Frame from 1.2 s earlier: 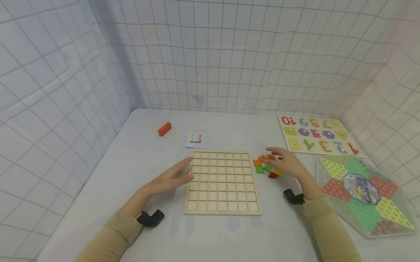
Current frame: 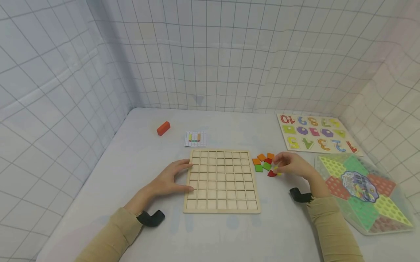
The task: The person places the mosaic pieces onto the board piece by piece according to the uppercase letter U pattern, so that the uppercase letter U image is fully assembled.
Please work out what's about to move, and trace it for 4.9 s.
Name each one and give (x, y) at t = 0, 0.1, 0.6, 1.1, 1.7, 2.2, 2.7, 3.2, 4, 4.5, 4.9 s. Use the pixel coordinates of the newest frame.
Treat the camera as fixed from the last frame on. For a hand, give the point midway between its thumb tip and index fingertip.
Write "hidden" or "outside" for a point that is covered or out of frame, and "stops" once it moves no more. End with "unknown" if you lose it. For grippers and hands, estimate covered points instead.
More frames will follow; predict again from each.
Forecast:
yellow square tile: (277, 171) (276, 170) (277, 170) (277, 170) (277, 171) (277, 170) (277, 170) (277, 169) (256, 148) (217, 149) (202, 157)
right hand: (267, 167) (267, 168) (269, 171) (270, 171) (270, 171) (270, 171) (269, 170) (269, 170) (248, 150) (209, 149) (195, 157)

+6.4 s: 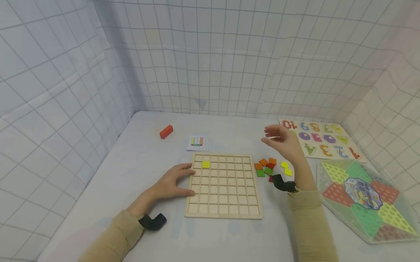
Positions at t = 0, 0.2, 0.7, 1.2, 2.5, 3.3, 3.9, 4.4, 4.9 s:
right hand: (257, 135) (269, 133) (278, 137) (279, 142) (275, 154) (274, 159) stops

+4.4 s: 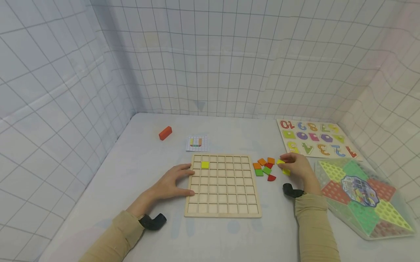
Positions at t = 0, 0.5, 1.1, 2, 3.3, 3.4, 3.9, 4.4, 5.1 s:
yellow square tile: (280, 162) (281, 161) (274, 156) (217, 159) (205, 172) stops
right hand: (272, 161) (272, 161) (265, 156) (209, 158) (195, 170) (195, 170) (201, 161) (220, 149) (256, 142)

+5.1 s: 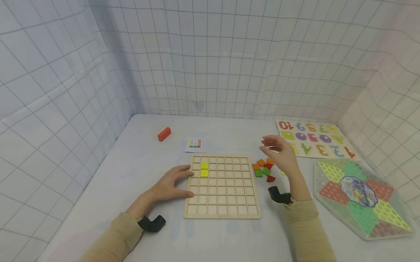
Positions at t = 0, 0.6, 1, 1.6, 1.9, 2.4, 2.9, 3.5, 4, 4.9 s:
right hand: (255, 143) (270, 145) (275, 147) (277, 150) (275, 153) (272, 157) (272, 162) (271, 167) stops

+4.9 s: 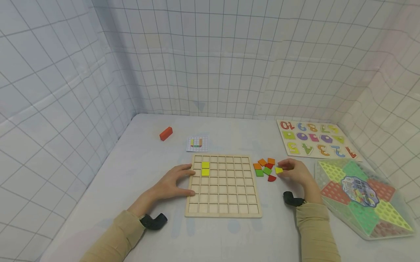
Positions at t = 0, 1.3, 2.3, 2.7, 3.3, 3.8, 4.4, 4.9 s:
yellow square tile: (279, 170) (276, 164) (226, 164) (210, 173) (205, 179) stops
right hand: (271, 169) (267, 164) (217, 164) (201, 173) (197, 179) (196, 179) (197, 180) (203, 175)

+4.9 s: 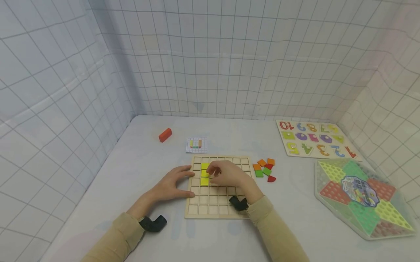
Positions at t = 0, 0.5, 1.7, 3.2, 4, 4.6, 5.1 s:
right hand: (202, 177) (228, 165) (253, 167) (259, 177) (262, 179) stops

